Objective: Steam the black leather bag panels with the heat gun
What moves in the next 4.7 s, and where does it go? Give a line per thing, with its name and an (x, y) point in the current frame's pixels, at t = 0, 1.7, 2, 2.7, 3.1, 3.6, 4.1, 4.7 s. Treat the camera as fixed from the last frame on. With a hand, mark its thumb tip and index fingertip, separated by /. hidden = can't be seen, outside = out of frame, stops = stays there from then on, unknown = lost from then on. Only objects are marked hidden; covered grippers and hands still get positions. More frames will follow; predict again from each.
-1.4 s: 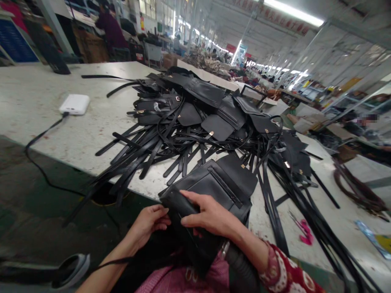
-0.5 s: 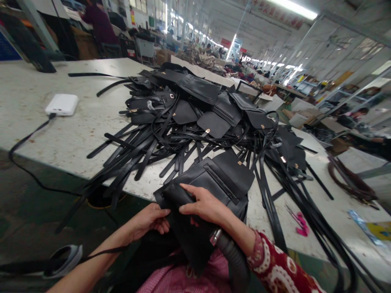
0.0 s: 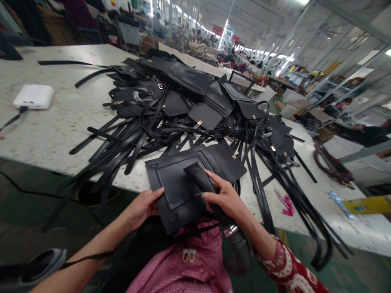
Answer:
black heat gun with hose: (206, 186) (204, 227) (227, 212) (274, 219) (252, 224) (231, 200) (254, 208) (240, 196)
black leather bag panel: (191, 183) (202, 179) (201, 159) (225, 157) (229, 153) stops
left hand: (167, 194)/(172, 198) (178, 205)/(180, 208) (171, 155)/(170, 153) (222, 177)/(222, 178) (211, 185)/(219, 175) (207, 177)/(216, 176) (224, 174)/(229, 166) (219, 180)/(226, 170)
right hand: (205, 196)/(205, 171) (209, 261)/(205, 215) (231, 242)/(228, 201) (277, 234)/(280, 213) (257, 246)/(252, 212) (230, 215)/(230, 189) (253, 215)/(255, 195) (241, 206)/(239, 187)

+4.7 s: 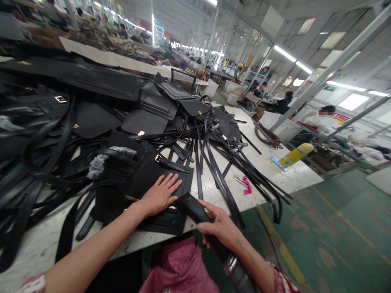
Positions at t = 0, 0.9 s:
black heat gun with hose: (197, 213) (208, 183)
left hand: (177, 198)/(183, 183) (175, 208)/(183, 190)
right hand: (198, 228)/(195, 201) (205, 182)/(202, 170)

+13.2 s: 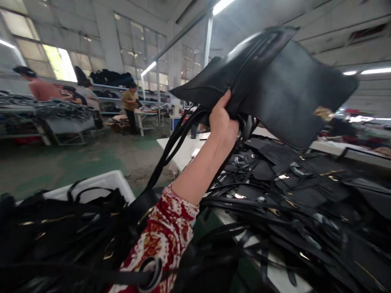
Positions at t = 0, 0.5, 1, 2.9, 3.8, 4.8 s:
black heat gun with hose: hidden hidden outside outside outside (350, 257)
black leather bag panel: (260, 81) (315, 133) (275, 207) hidden (267, 187) (267, 187)
black leather bag panel: hidden hidden (236, 225) (295, 178) (288, 210) (288, 208)
left hand: (221, 96)/(234, 92) (343, 152)/(332, 153) (303, 213)/(300, 219) (329, 158)/(315, 161) (309, 224)/(319, 215) (303, 220)/(307, 204)

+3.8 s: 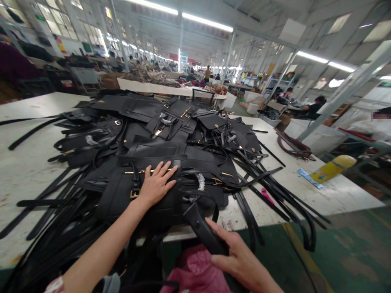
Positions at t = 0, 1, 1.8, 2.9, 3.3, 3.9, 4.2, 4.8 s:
black heat gun with hose: (205, 230) (193, 197) (191, 163) (179, 206) (159, 226) (172, 253) (174, 222) (163, 271)
black leather bag panel: (147, 194) (142, 195) (142, 195) (159, 198) (164, 196) (170, 197) (172, 197) (178, 198)
left hand: (175, 181)/(178, 168) (171, 180)/(168, 164) (175, 181)/(171, 167) (135, 219)/(137, 223) (137, 214)/(140, 223) (144, 212)/(142, 221) (147, 214)/(145, 222) (151, 219)/(147, 225)
right hand: (216, 258)/(207, 220) (193, 213)/(192, 185) (186, 160)/(187, 152) (182, 229)/(183, 192) (162, 247)/(163, 208) (184, 286)/(173, 238) (179, 251)/(176, 211) outside/(164, 249)

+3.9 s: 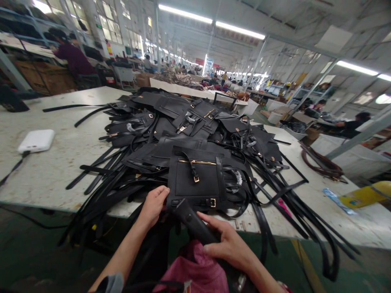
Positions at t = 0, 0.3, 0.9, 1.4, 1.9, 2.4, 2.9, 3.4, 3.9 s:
black heat gun with hose: (195, 226) (199, 202) (188, 237) (207, 195) (193, 163) (188, 170) (225, 194) (227, 199) (227, 195)
black leather bag panel: (195, 181) (197, 182) (202, 183) (200, 184) (199, 187) (203, 185) (201, 186) (202, 188) (202, 185)
left hand: (172, 189)/(169, 197) (174, 192)/(171, 198) (177, 197)/(173, 201) (179, 169)/(178, 167) (182, 164)/(181, 166) (183, 166)/(182, 164) (186, 159)/(183, 156) (187, 156)/(184, 158) (198, 162)/(198, 159)
right hand: (205, 254)/(196, 215) (203, 224)/(200, 194) (195, 266)/(189, 221) (210, 215)/(209, 187) (192, 169)/(195, 154) (184, 179)/(189, 159) (223, 208)/(227, 185) (228, 215)/(228, 192) (228, 210)/(228, 188)

